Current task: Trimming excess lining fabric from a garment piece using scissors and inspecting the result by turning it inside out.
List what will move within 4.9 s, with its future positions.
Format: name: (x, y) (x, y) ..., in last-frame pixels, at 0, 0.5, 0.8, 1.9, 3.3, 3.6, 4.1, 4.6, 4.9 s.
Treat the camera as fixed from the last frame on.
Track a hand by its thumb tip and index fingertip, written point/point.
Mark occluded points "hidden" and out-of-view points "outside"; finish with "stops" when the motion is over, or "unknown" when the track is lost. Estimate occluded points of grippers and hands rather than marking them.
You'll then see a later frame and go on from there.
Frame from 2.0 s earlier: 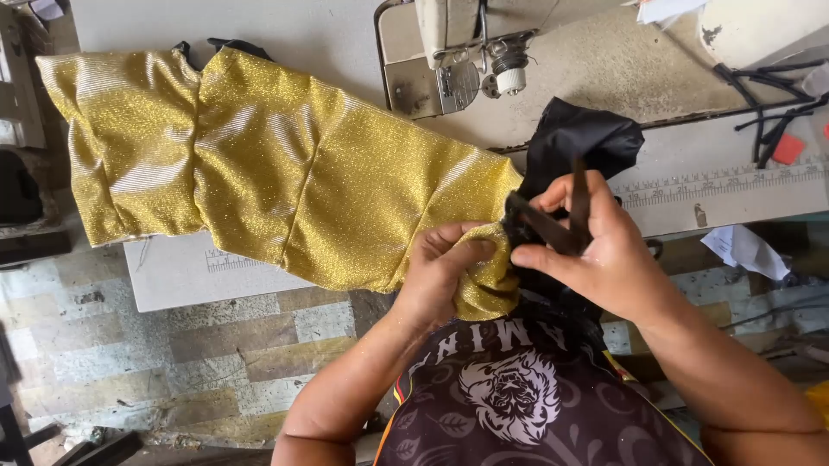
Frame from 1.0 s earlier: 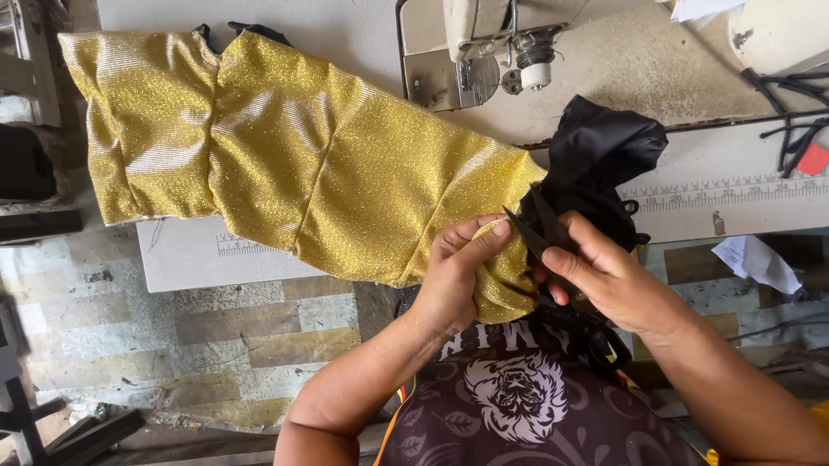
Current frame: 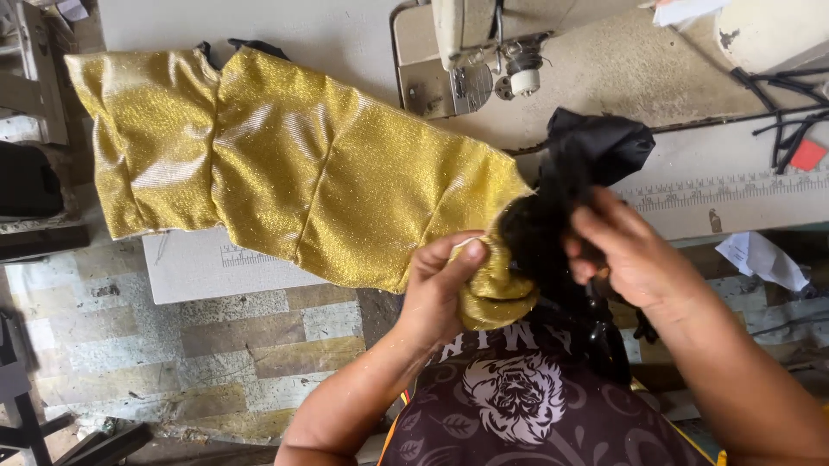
black satin lining piece: (583, 175) (563, 185) (560, 190) (589, 179) (568, 210) (570, 209) (567, 172) (562, 200) (556, 191)
large black tailor scissors: (583, 239) (588, 229) (592, 232) (571, 273) (648, 178) (652, 112) (667, 131) stops
left hand: (482, 250)/(486, 244) (482, 235)/(485, 241) (518, 237)/(515, 231) (519, 241)/(521, 235) (500, 235)/(499, 236) (498, 234)/(495, 234) (493, 230)/(498, 233) (489, 223)/(493, 236) (483, 224)/(495, 234)
right hand: (577, 220)/(568, 208) (533, 219)/(562, 196) (542, 222)/(570, 191) (545, 262)/(544, 254) (589, 199)/(612, 150) (597, 127)/(628, 75) (512, 279)/(534, 236) (500, 311)/(485, 273) (532, 246)/(515, 231)

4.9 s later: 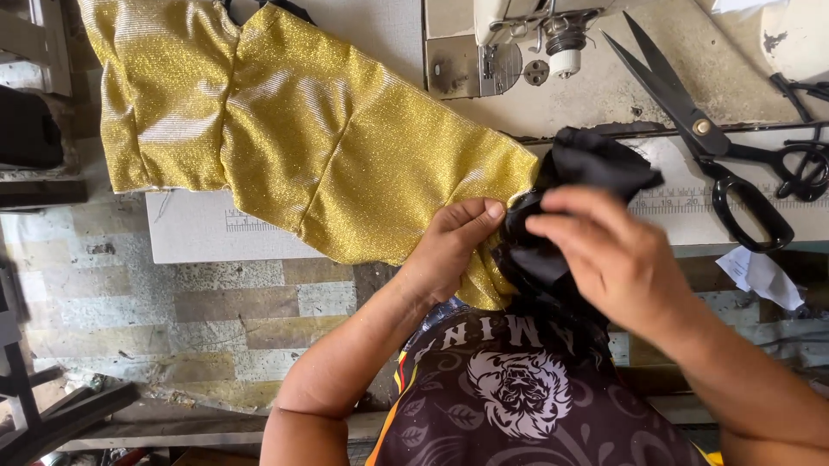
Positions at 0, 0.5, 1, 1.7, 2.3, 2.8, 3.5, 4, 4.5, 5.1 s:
gold glitter garment: (329, 137) (317, 142) (320, 142) (320, 141) (320, 140) (321, 141) (316, 143) stops
black satin lining piece: (583, 181) (548, 243) (545, 249) (542, 248) (550, 217) (558, 232) (554, 239) (552, 253) (545, 247) (542, 266)
left hand: (502, 209)/(513, 221) (518, 252)/(518, 231) (501, 244)/(508, 226) (496, 238)/(501, 230) (511, 241)/(511, 230) (513, 239)/(516, 231) (536, 255)/(490, 222) (471, 237)/(484, 246) (476, 241)/(488, 248) (474, 283)/(492, 246)
right hand: (551, 236)/(536, 219) (516, 204)/(522, 191) (520, 234)/(513, 213) (531, 222)/(534, 208) (495, 312)/(529, 225) (557, 216)/(546, 215) (512, 233)/(510, 211) (537, 227)/(539, 229) (523, 269)/(520, 233) (500, 233)/(505, 223)

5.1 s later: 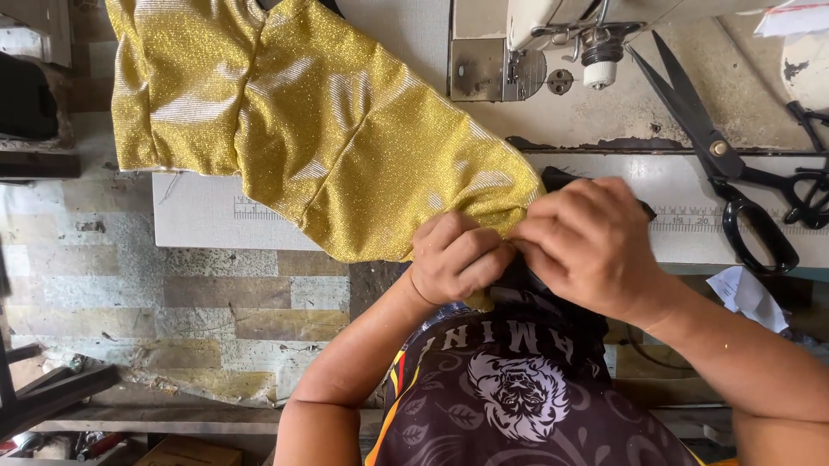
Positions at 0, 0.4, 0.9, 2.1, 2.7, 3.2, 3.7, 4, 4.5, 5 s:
black satin lining piece: (557, 272) (549, 260) (551, 255) (542, 254) (548, 252) (537, 260) (539, 248) (541, 257) (540, 245) (536, 244)
left hand: (494, 284)/(509, 249) (482, 272)/(474, 267) (497, 223)/(496, 221) (497, 231)/(477, 187) (486, 223)/(460, 189) (509, 235)/(484, 183) (494, 216)/(484, 171) (497, 217)/(485, 164) (491, 220)/(469, 181) (489, 218)/(465, 189)
right hand: (516, 236)/(523, 227) (558, 211)/(544, 218) (535, 202)/(523, 207) (544, 208)/(549, 207) (560, 210)/(567, 187) (539, 231)/(533, 211) (544, 196)/(547, 195) (512, 230)/(523, 200) (548, 201)/(551, 204) (547, 201)/(550, 202)

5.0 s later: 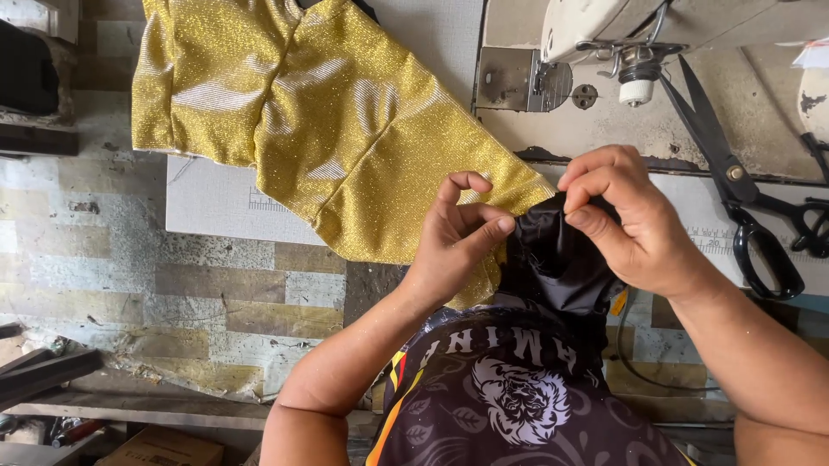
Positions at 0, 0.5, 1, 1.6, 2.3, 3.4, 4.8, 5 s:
black satin lining piece: (557, 252) (555, 260) (559, 252) (554, 266) (564, 282) (567, 278) (577, 270) (570, 282)
left hand: (509, 224)/(487, 193) (514, 222)/(490, 196) (509, 218)/(483, 202) (511, 219)/(505, 226) (525, 257)/(523, 265) (522, 257)/(518, 263) (529, 239)/(538, 242) (535, 253)/(541, 249)
right hand: (571, 211)/(573, 212) (567, 223)/(564, 230) (572, 194)/(571, 171) (544, 219)/(555, 218) (549, 253)/(547, 250) (560, 238)/(565, 248) (566, 236)/(558, 247) (542, 252)/(587, 268)

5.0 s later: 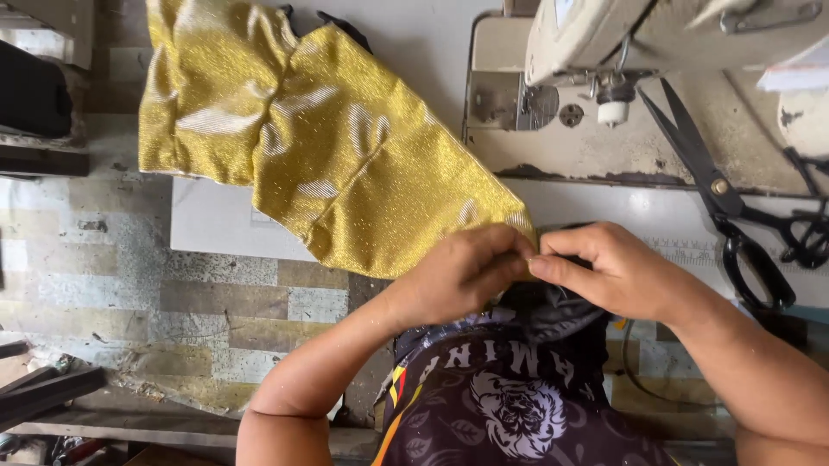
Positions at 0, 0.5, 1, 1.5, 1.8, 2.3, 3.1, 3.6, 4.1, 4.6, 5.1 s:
gold glitter garment: (350, 154) (339, 176) (343, 152) (371, 162) (421, 163) (390, 172) (417, 167) (404, 147) (405, 165) (401, 156) (397, 161)
black satin lining piece: (563, 298) (542, 341) (582, 272) (632, 186) stops
left hand: (524, 269)/(530, 266) (535, 288)/(494, 298) (474, 166)/(469, 200) (517, 150)/(520, 141) (218, 23)/(210, 4) (308, 213)/(316, 234) (260, 182)/(273, 188) (393, 268)/(401, 251) (280, 170)/(279, 165) (343, 252)/(330, 240) (318, 266)/(327, 257)
right hand: (533, 268)/(578, 283) (560, 274)/(584, 297) unknown

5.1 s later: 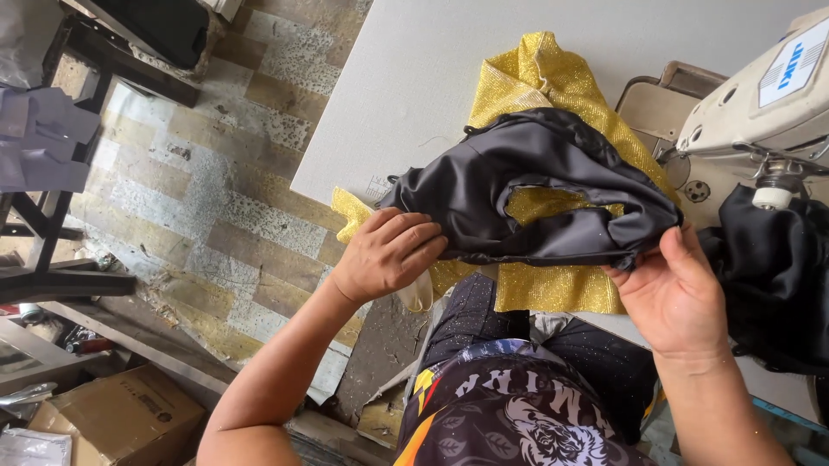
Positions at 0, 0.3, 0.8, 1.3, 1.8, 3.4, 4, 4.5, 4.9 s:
gold glitter garment: (544, 175) (544, 219) (535, 190) (560, 197) (586, 195) (573, 198) (579, 177) (584, 171) (589, 170)
large black tailor scissors: hidden hidden hidden hidden hidden (803, 364) (581, 279) (587, 272) (589, 271)
left hand: (435, 243)/(444, 239) (368, 138)/(367, 130) (385, 173)/(375, 167) (502, 211)/(483, 198) (509, 195)/(511, 195) (505, 212)/(500, 214) (501, 223)/(507, 219) (501, 231)/(502, 226) (492, 236)/(497, 231)
right hand: (668, 230)/(657, 211) (646, 90)/(615, 27) (427, 257)/(440, 206) (577, 220)/(567, 200) outside/(826, 247) (753, 371)/(734, 379) (550, 253)/(553, 249) (548, 249)/(542, 243) (561, 239)/(552, 233)

